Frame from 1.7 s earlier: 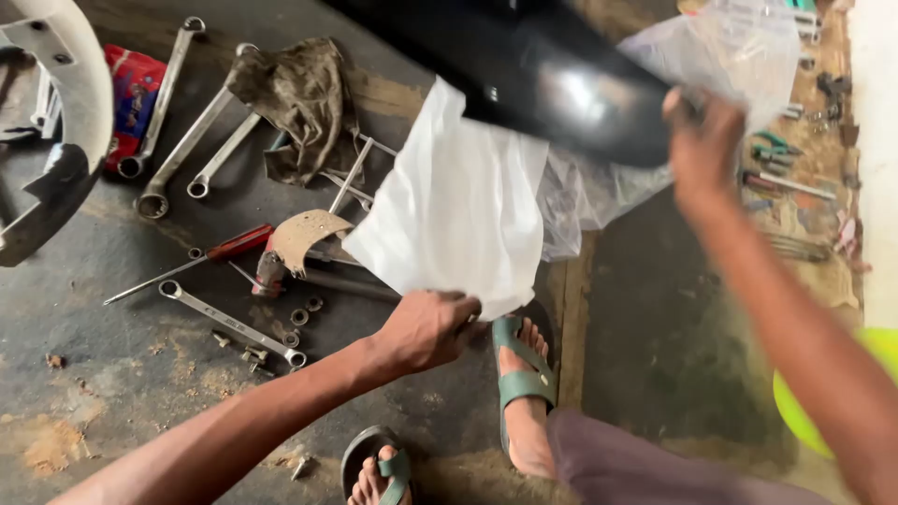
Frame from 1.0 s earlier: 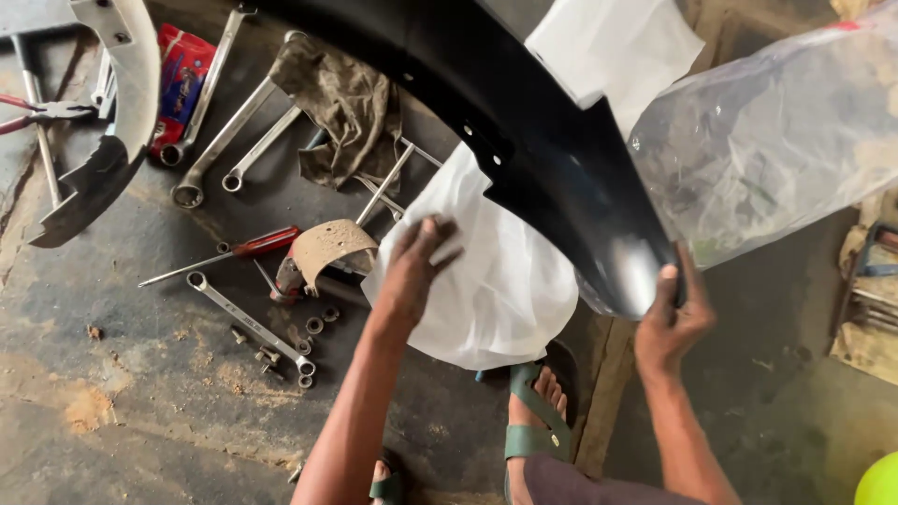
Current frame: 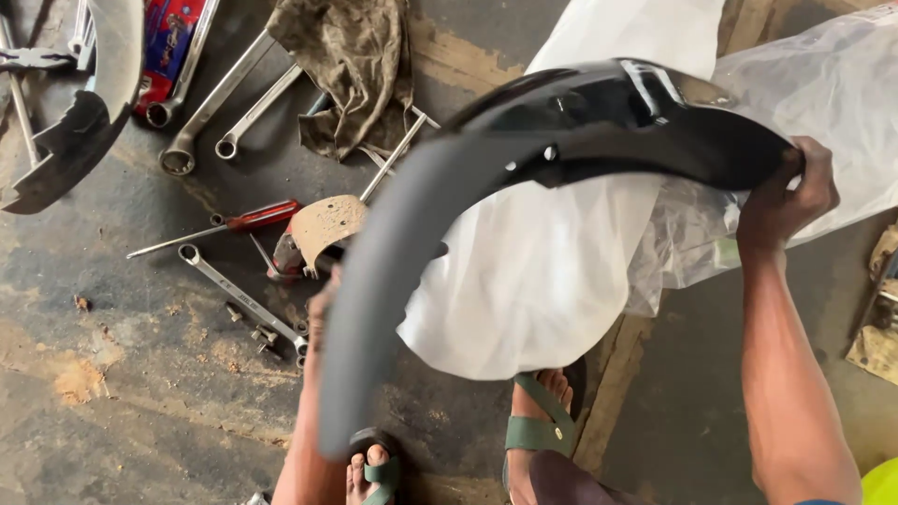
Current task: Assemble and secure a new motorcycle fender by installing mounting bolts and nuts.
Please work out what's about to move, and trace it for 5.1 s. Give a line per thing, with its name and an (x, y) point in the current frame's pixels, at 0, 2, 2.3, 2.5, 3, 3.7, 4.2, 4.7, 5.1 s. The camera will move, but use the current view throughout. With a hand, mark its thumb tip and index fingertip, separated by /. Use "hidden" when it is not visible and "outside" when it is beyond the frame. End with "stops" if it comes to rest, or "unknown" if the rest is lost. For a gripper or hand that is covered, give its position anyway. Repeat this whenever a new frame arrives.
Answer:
black motorcycle fender: (512, 140) (571, 234) (560, 235) (540, 247) (562, 263) (621, 258) (594, 253) (630, 292) (628, 285)
small round metal bushing: (312, 286) (312, 286) (312, 286) (312, 286) (312, 286) (389, 293) (482, 303) (650, 209) (646, 218)
left hand: (379, 267)/(386, 249) (454, 286)/(450, 269) (449, 288)/(450, 274) (458, 293)/(458, 277) (471, 275)/(456, 255) (457, 301)/(450, 283) (526, 265)/(537, 244) (618, 282)/(632, 250) (627, 246)/(630, 227)

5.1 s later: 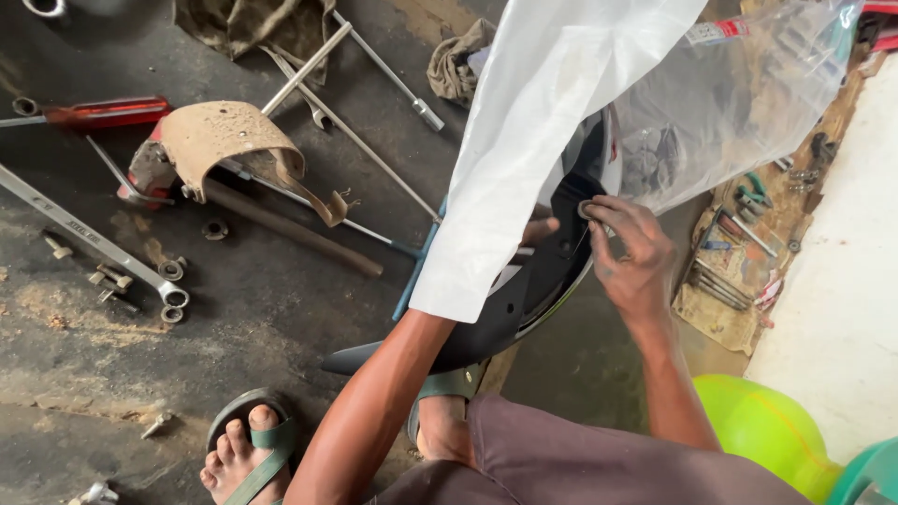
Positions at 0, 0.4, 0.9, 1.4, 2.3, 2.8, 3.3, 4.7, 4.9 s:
black motorcycle fender: (544, 267) (552, 282) (541, 287) (546, 293) (550, 295) (556, 301) (555, 313) (544, 329) (545, 336)
small round metal bushing: (586, 210) (592, 223) (585, 221) (597, 227) (606, 218) hidden hidden hidden hidden
left hand: (553, 231)/(550, 212) (586, 215)/(585, 203) (509, 231)/(514, 222) (472, 284)/(481, 275) (482, 358)/(492, 349) (477, 352)/(490, 343) (471, 358)/(485, 352) (460, 320)/(480, 319) (478, 269)/(499, 272)
right hand: (595, 224)/(592, 205) (592, 234)/(597, 220) (588, 236)/(587, 217) (594, 227)/(598, 210) (591, 217)/(583, 193) (592, 214)/(595, 194) (598, 225)/(601, 213) (602, 244)/(606, 241) (603, 258)/(607, 258)

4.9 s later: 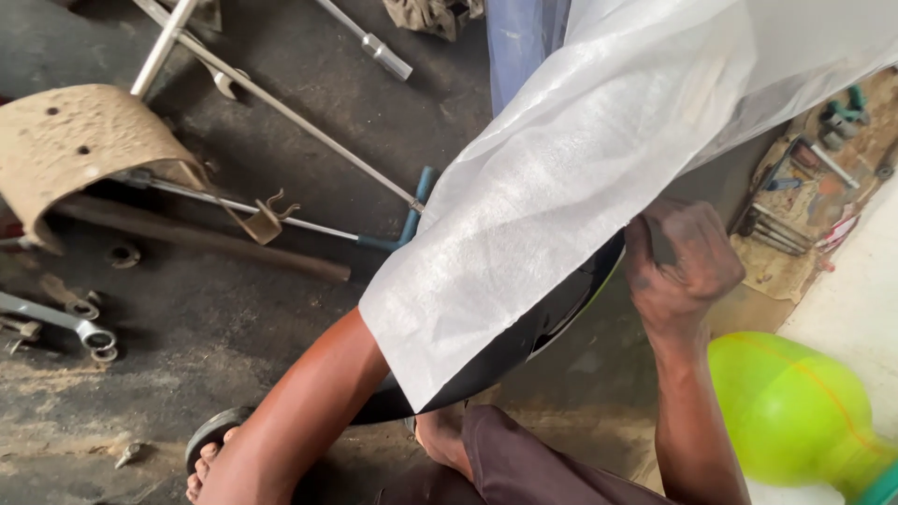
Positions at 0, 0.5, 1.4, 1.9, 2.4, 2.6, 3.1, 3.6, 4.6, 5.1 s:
black motorcycle fender: (558, 309) (543, 343) (400, 416) (397, 410) (549, 329) (549, 323) (385, 411) (561, 321) (389, 422) (407, 419)
left hand: (475, 230)/(504, 229) (467, 241)/(495, 242) (480, 255)/(498, 252) (465, 272)/(479, 271) (485, 249)/(505, 251) (481, 244)/(503, 249) (476, 243)/(505, 251) (477, 244)/(503, 245) (449, 241)/(479, 248) (456, 236)/(486, 244)
right hand: (639, 213)/(644, 216) (619, 226)/(625, 219) (600, 233)/(629, 228) (605, 233)/(633, 217) (592, 222)/(622, 206) (595, 223)/(620, 207) (605, 212)/(623, 202) (631, 200)/(645, 161) (616, 221)/(631, 211) (632, 218)/(648, 202)

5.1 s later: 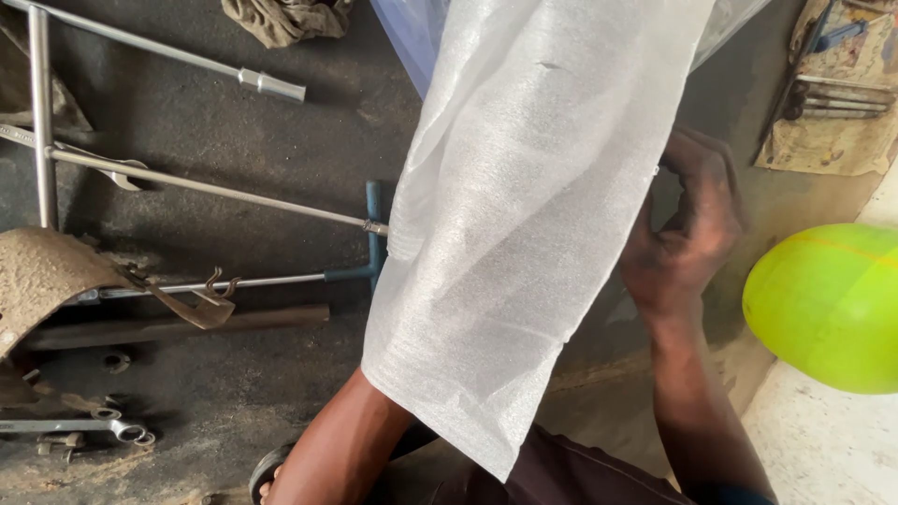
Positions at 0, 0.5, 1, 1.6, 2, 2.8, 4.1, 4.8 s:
black motorcycle fender: (415, 439) (567, 295) (549, 267) (485, 306) (515, 399) (529, 299) (457, 319) (400, 346)
white foam wrapping sheet: (522, 196) (522, 196) (522, 196) (522, 196) (471, 157) outside stops
small round metal bushing: hidden hidden (570, 151) hidden hidden (564, 271) hidden hidden
small round metal bushing: (116, 362) (116, 362) (116, 362) (116, 362) (116, 362) (213, 482) (599, 347) hidden
left hand: (430, 226)/(472, 221) (436, 216)/(481, 213) (439, 213)/(480, 203) (531, 251)/(551, 185) (329, 354)/(400, 277) (348, 301)/(348, 280) (348, 257)/(371, 248) (337, 321)/(351, 296)
right hand: (632, 161)/(648, 137) (636, 156)/(643, 125) (650, 174)/(647, 125) (568, 178)/(568, 122) outside (233, 474)/(201, 489) (607, 344)/(605, 308) (525, 291)/(499, 312)

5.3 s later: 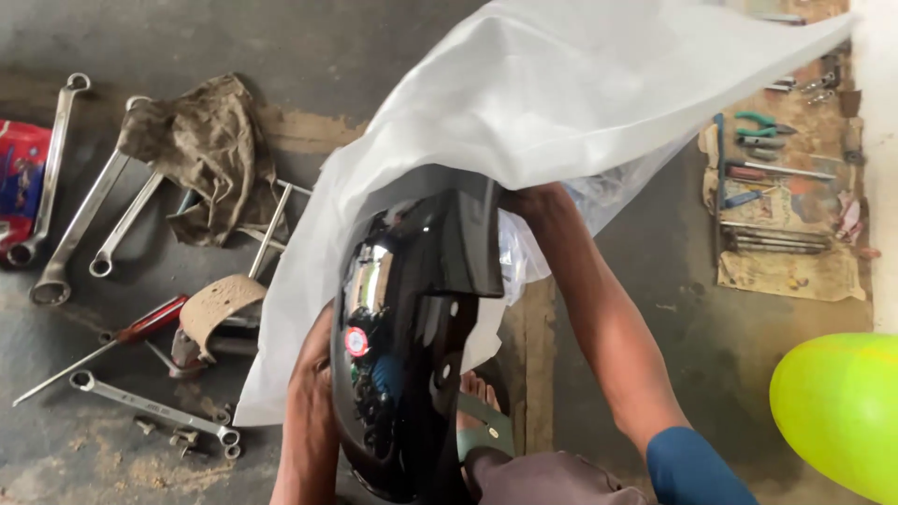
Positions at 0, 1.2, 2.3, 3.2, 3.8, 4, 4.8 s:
black motorcycle fender: (410, 323) (407, 256) (428, 336) (373, 320) stops
white foam wrapping sheet: (547, 105) outside hidden hidden hidden hidden hidden
small round metal bushing: hidden hidden hidden (464, 287) (408, 298) stops
left hand: (360, 291)/(378, 286) (388, 417)/(395, 386) (345, 324)/(364, 315) (425, 324)/(402, 278) (338, 299)/(317, 288) (328, 298)/(325, 298) (317, 303)/(324, 303)
right hand: (494, 134)/(475, 132) (647, 298)/(634, 293) (470, 301)/(456, 293) (487, 286)/(473, 269) (405, 302)/(406, 295) (404, 305)/(403, 298) (402, 310)/(389, 297)

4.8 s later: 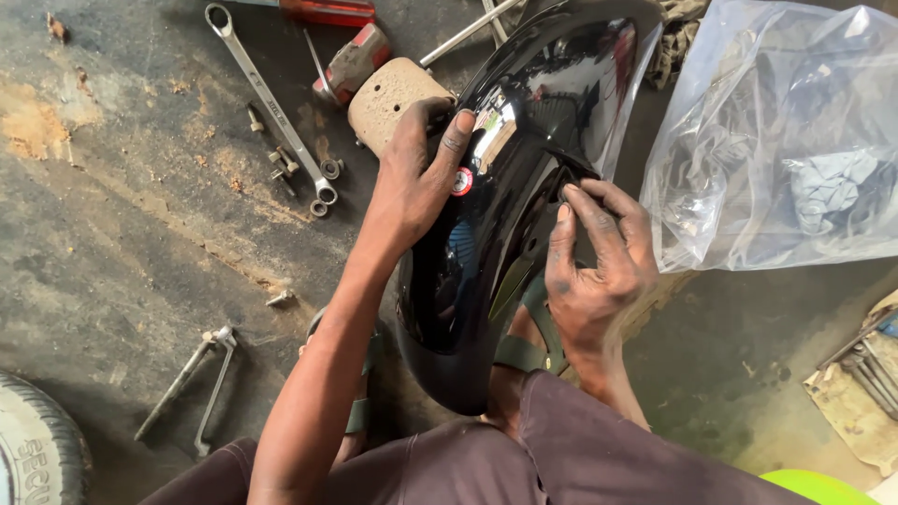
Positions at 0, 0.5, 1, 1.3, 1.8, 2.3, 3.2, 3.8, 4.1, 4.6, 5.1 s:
black motorcycle fender: (505, 189) (502, 189) (504, 190) (502, 189) (496, 187) stops
small round metal bushing: (568, 195) (565, 191) (546, 257) (537, 251) (532, 247) (525, 254) (516, 254) (518, 246) stops
left hand: (466, 117)/(446, 111) (464, 121)/(445, 115) (462, 126)/(447, 111) (461, 126)/(445, 113) (452, 123)/(440, 111) (450, 123)/(439, 113) (445, 125)/(432, 116) (446, 121)/(435, 109) (448, 119)/(436, 113) (446, 119)/(431, 96) (446, 120)/(430, 91)
right hand: (563, 213)/(570, 190) (556, 206)/(580, 184) (545, 268)/(558, 242) (537, 262)/(544, 237) (539, 254)/(547, 239) (522, 266)/(538, 243) (525, 261)/(529, 248) (524, 249)/(547, 236) (515, 259)/(533, 232) (519, 254)/(527, 237) (516, 250)/(525, 237)

